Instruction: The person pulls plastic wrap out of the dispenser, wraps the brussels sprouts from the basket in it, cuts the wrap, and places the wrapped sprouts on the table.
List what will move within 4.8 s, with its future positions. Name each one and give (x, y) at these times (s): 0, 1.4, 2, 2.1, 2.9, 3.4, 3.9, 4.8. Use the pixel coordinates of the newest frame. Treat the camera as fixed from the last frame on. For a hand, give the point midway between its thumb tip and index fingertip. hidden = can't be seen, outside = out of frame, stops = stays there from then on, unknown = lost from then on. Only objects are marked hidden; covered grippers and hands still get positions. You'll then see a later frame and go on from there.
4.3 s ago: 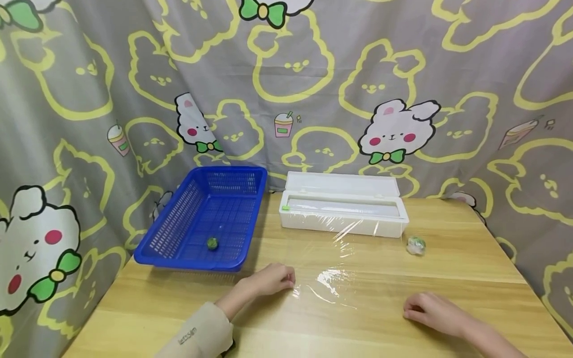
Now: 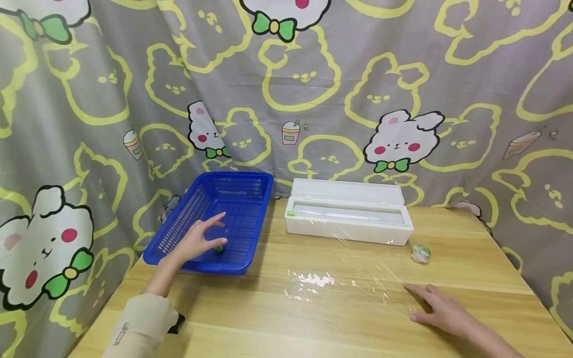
green brussels sprout: (218, 248) (221, 245) (245, 225) (255, 223) (314, 250) (341, 271) (345, 277) (346, 279)
left hand: (224, 228) (223, 249) (248, 228) (257, 227) (317, 254) (344, 277) (350, 285) (305, 294)

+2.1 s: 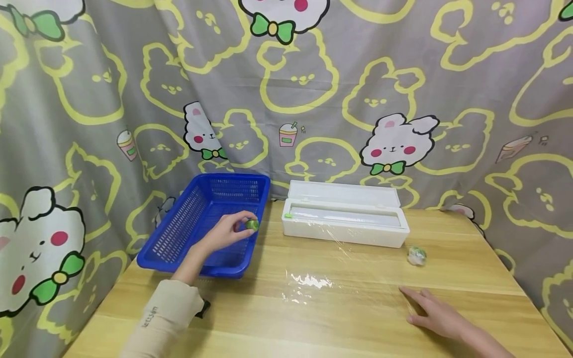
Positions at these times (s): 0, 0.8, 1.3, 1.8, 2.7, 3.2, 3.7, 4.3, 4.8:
green brussels sprout: (252, 225) (313, 253) (339, 273) (343, 279) stops
left hand: (255, 229) (315, 256) (342, 279) (347, 287) (303, 297) (291, 302) (291, 284) (292, 269) (297, 270)
right hand: (406, 307) (406, 307) (405, 306) (405, 305) (411, 301) (408, 321) (406, 304) (402, 289) (405, 292)

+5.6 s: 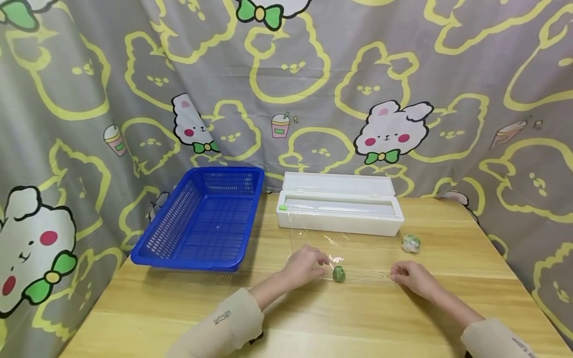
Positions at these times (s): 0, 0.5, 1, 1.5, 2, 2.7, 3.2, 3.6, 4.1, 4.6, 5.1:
green brussels sprout: (338, 273) (340, 272) (339, 271) (336, 269) (335, 265) (335, 256) (336, 249) (337, 250) (336, 241) (335, 237) (334, 235)
clear plastic wrap sheet: (345, 259) (347, 258) (347, 254) (338, 249) (336, 244) (338, 236) (339, 234) (338, 233) (337, 233) stops
left hand: (328, 270) (340, 277) (339, 273) (335, 273) (334, 267) (337, 261) (340, 256) (338, 251) (338, 244) (337, 240) (327, 231)
right hand: (394, 281) (394, 280) (388, 270) (339, 276) (337, 271) (343, 258) (340, 250) (337, 253) (338, 240) (341, 239) (340, 235)

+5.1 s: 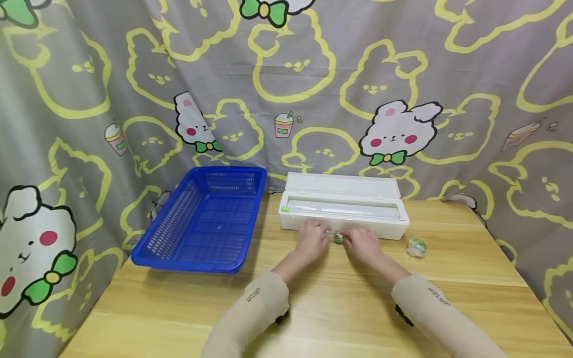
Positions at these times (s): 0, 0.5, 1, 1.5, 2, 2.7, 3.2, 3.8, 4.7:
clear plastic wrap sheet: (337, 235) (325, 240) (325, 240) (326, 240) (337, 244) stops
left hand: (331, 234) (303, 209) (292, 207) (293, 209) (292, 210) (287, 208) (288, 213) stops
right hand: (344, 238) (345, 242) (344, 243) (344, 242) (315, 226) (286, 219) (289, 219) (375, 225) (404, 225)

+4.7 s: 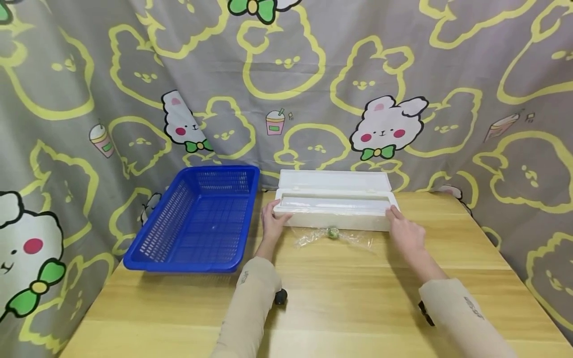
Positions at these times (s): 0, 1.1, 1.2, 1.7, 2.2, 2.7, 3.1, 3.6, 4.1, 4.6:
left hand: (286, 208) (294, 211) (294, 212) (293, 215) (293, 223) (294, 231) (296, 233) (296, 239) stops
right hand: (396, 217) (379, 216) (380, 216) (380, 218) (380, 226) (380, 237) (378, 245) (378, 249) stops

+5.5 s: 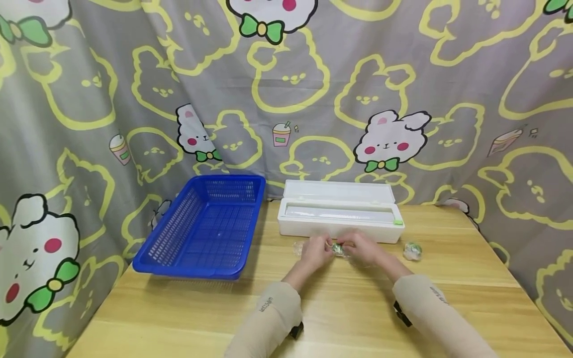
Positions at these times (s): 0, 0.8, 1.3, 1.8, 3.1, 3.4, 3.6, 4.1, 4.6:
green brussels sprout: (338, 249) (338, 254) (337, 271) (332, 287) stops
clear plastic wrap sheet: (338, 251) (341, 261) (337, 281) (331, 292) (328, 274) (325, 271) (324, 268) stops
left hand: (332, 252) (339, 257) (338, 274) (330, 288) (325, 284) (321, 301) (330, 294) (331, 282) (330, 288)
right hand: (341, 247) (340, 256) (342, 277) (341, 295) (334, 286) (333, 284) (329, 284) (330, 275) (330, 284)

